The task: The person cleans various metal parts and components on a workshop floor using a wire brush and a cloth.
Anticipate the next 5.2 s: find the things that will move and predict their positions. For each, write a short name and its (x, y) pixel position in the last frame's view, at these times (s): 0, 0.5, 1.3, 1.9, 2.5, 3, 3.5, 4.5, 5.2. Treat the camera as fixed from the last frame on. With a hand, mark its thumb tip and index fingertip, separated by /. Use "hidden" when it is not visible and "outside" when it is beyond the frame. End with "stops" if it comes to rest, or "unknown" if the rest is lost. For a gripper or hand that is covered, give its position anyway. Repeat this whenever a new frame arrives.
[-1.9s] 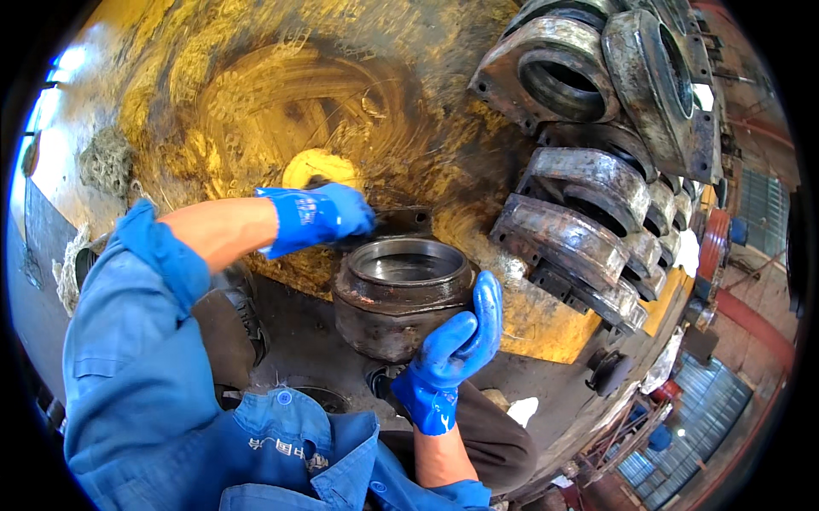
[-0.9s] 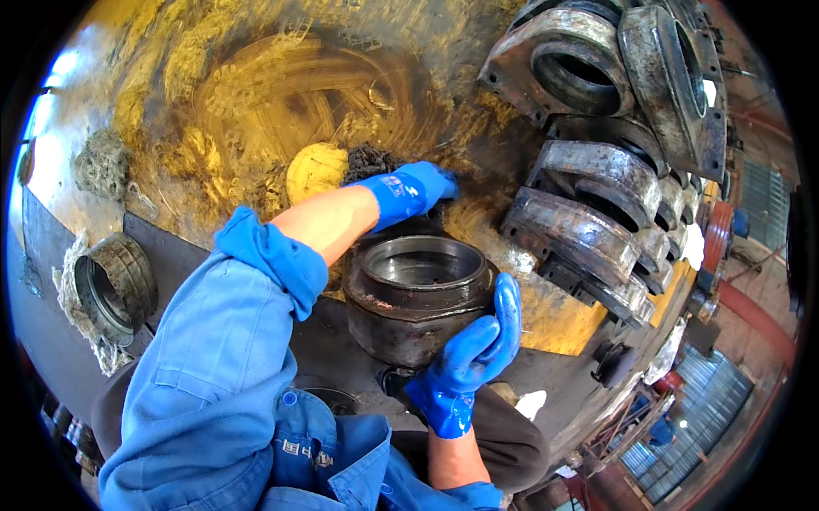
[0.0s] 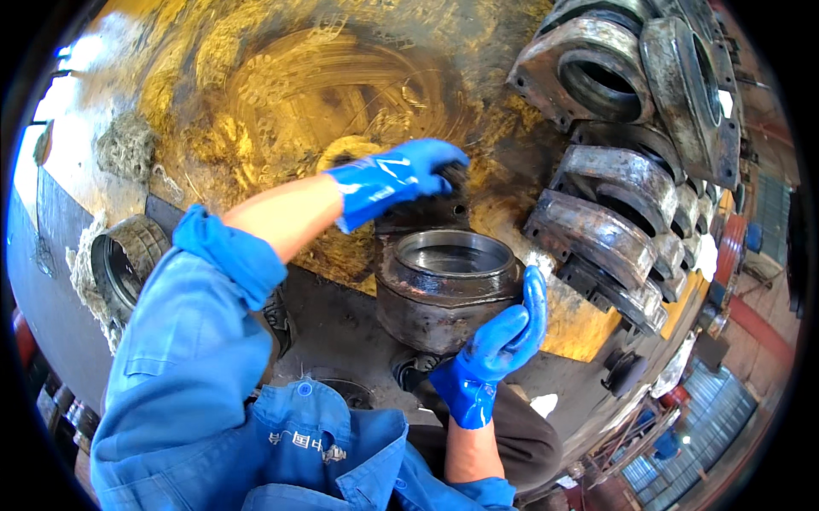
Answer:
round steel bearing housing: (448, 281) (442, 284) (440, 315) (440, 313) (448, 341) (444, 320) (432, 307) (425, 286) (432, 307)
dark oily rag: (450, 176) (366, 216) (380, 275) (371, 247) (374, 243) (428, 251) (391, 213) (380, 198) (367, 227)
left hand: (438, 189)/(455, 172) (375, 230)/(393, 220) (402, 256)/(418, 234) (347, 254)/(380, 240) (471, 284)/(485, 284) (374, 263)/(407, 264) (374, 212)/(393, 202) (370, 223)/(370, 203) (365, 246)/(373, 239)
right hand: (524, 307)/(533, 278) (521, 305)/(527, 277) (516, 284)/(527, 264) (517, 288)/(525, 267) (523, 291)/(535, 267) (517, 290)/(528, 267) (521, 290)/(527, 265) (528, 287)/(535, 261) (515, 286)/(522, 263)

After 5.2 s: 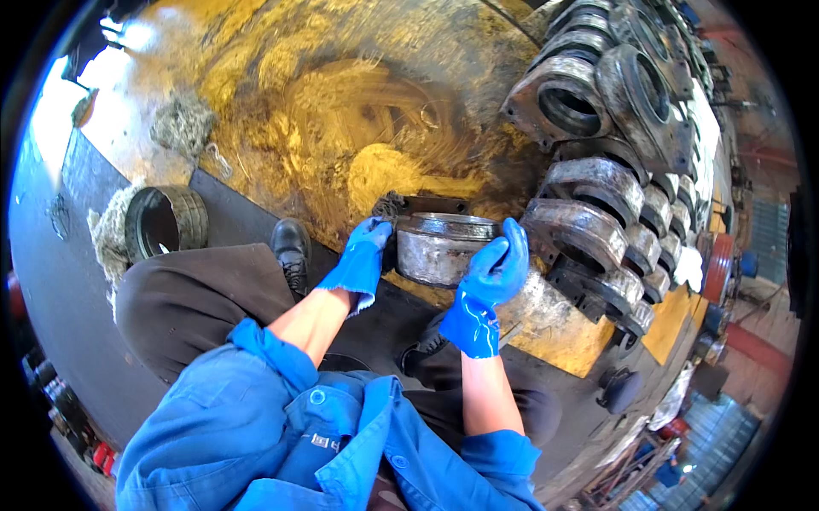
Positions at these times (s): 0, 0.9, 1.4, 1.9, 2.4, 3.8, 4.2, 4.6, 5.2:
round steel bearing housing: (443, 244) (475, 290) (475, 290) (503, 269) (489, 255) (431, 231) (422, 230) (442, 237) (453, 245)
dark oily rag: (389, 210) (554, 228) (577, 258) (432, 247) (498, 229) (495, 232) (472, 241) (499, 219) (507, 225)
left hand: (386, 223)/(393, 221) (608, 202)/(623, 222) (617, 242)/(613, 200) (408, 199)/(422, 188) (428, 208)/(424, 177) (383, 198)/(384, 182) (367, 204)/(369, 188) (400, 218)/(394, 200) (393, 227)/(388, 211)
right hand: (505, 237)/(510, 223) (584, 248)/(556, 201) (607, 262)/(612, 240) (439, 241)/(461, 217) (501, 216)/(498, 207) (461, 265)/(487, 243) (477, 267)/(499, 243) (501, 239)/(499, 223) (519, 238)/(512, 214)

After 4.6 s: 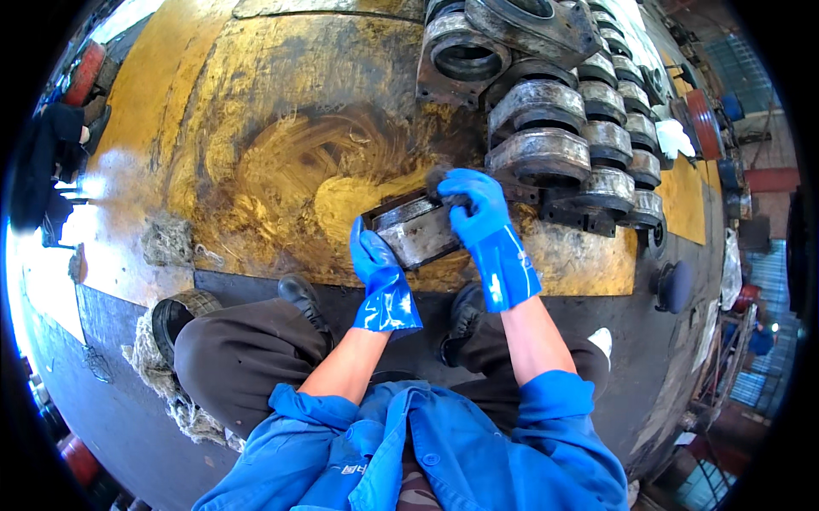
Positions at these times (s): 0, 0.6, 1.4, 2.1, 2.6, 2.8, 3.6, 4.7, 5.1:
round steel bearing housing: (413, 229) (427, 231) (401, 235) (387, 223) (401, 220) (407, 220) (394, 231) stops
dark oily rag: (443, 187) (462, 190) (361, 166) (398, 199) (438, 216) (449, 224) (487, 227) (486, 218) (402, 113)
left hand: (369, 230)/(360, 218) (368, 240)/(360, 230) (340, 174)/(331, 157) (337, 171)/(334, 155) (357, 169)/(354, 155) (358, 166)/(355, 155) (443, 190)/(448, 171) (487, 196)/(511, 189) (298, 103)/(341, 60)
right hand: (455, 203)/(443, 189) (477, 194)/(459, 177) (365, 177)/(349, 163) (398, 196)/(390, 195) (445, 206)/(443, 202) (454, 217)/(453, 208) (525, 230)/(509, 207) (514, 226)/(521, 197) (530, 167)/(518, 137)

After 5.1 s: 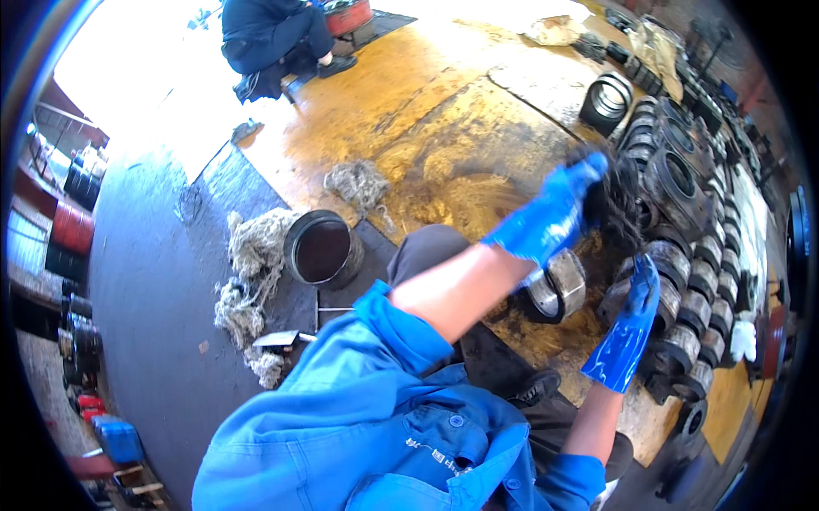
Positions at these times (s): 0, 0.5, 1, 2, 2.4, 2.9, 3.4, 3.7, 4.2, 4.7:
round steel bearing housing: (554, 286) (554, 286) (542, 269) (545, 258) (589, 278) (589, 278) (589, 278) (589, 278) (585, 272) (573, 285)
dark oily rag: (617, 198) (381, 176) (398, 252) stops
fluffy grey cotton rag: (357, 185) (357, 185) (357, 185) (372, 136) (525, 147) (591, 301) (573, 275) (555, 269) (580, 288) (550, 313)
left hand: (597, 168)/(609, 164) (367, 156)/(385, 158) (390, 212)/(364, 206) (346, 137)/(353, 132) (490, 173)/(494, 151) (584, 267)/(599, 251) (544, 147)/(537, 132) (552, 155)/(546, 142) (551, 235)/(557, 227) (553, 248)/(556, 240)
right hand: (644, 274)/(643, 258) (595, 271)/(601, 264) (582, 281)/(591, 273) (573, 275)/(579, 268) (601, 262)/(593, 248) (614, 298)/(627, 290) (537, 250)/(549, 235) (522, 238)/(523, 237) (577, 297)/(594, 289) (556, 319)/(557, 315)

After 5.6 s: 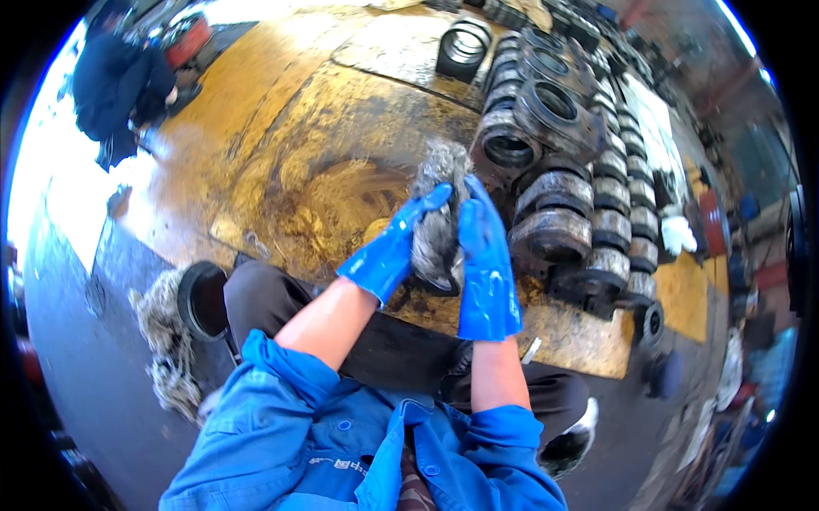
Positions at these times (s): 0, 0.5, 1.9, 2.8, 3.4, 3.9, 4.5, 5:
round steel bearing housing: (438, 275) (450, 271) (430, 246) (432, 247) (433, 248) (441, 252) (441, 254) (447, 256)
fluffy grey cotton rag: (439, 204) (463, 222) (386, 193) (369, 256) (394, 269) (420, 283) (498, 264) (475, 274)
left hand: (447, 190)/(464, 184) (444, 235)/(448, 212) (388, 222)/(389, 201) (414, 272)/(423, 263) (450, 294)/(455, 287) (404, 276)/(420, 277) (423, 263)/(423, 213) (428, 269)/(459, 228)
right hand: (480, 204)/(483, 186) (488, 243)/(490, 235) (473, 239)/(481, 230) (472, 242)/(480, 235) (478, 241)/(485, 234) (477, 269)/(483, 254) (505, 280)/(526, 267) (456, 288)/(486, 286)

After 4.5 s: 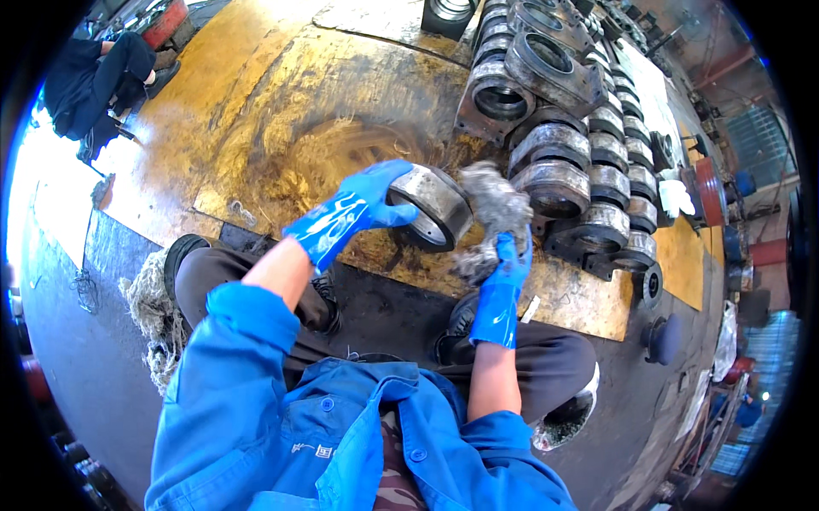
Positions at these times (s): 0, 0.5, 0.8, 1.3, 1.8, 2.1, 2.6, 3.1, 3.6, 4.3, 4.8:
round steel bearing housing: (431, 207) (439, 209) (450, 204) (462, 205) (466, 203) (470, 205) (478, 210) (478, 205) (480, 204) (480, 195) (478, 203)
fluffy grey cotton rag: (493, 217) (468, 229) (486, 213) (460, 241) hidden hidden hidden hidden hidden hidden hidden
left hand: (412, 216)/(410, 165) (418, 224)/(449, 180) (436, 225)/(450, 174) (456, 176)/(452, 160) (447, 177)/(446, 163) (453, 179)/(454, 167) (458, 181)/(457, 167) (452, 179)/(451, 165) (444, 174)/(446, 157) (443, 172)/(440, 154) (438, 177)/(443, 160)
right hand: (500, 233)/(522, 220) (449, 244)/(480, 241) (472, 233)/(493, 228) (448, 260)/(451, 238) (408, 228)/(410, 216) (434, 208)/(438, 188) (429, 202)/(439, 191) (435, 203)/(429, 185) (435, 207)/(428, 193) (430, 196)/(421, 181) (433, 201)/(422, 189)

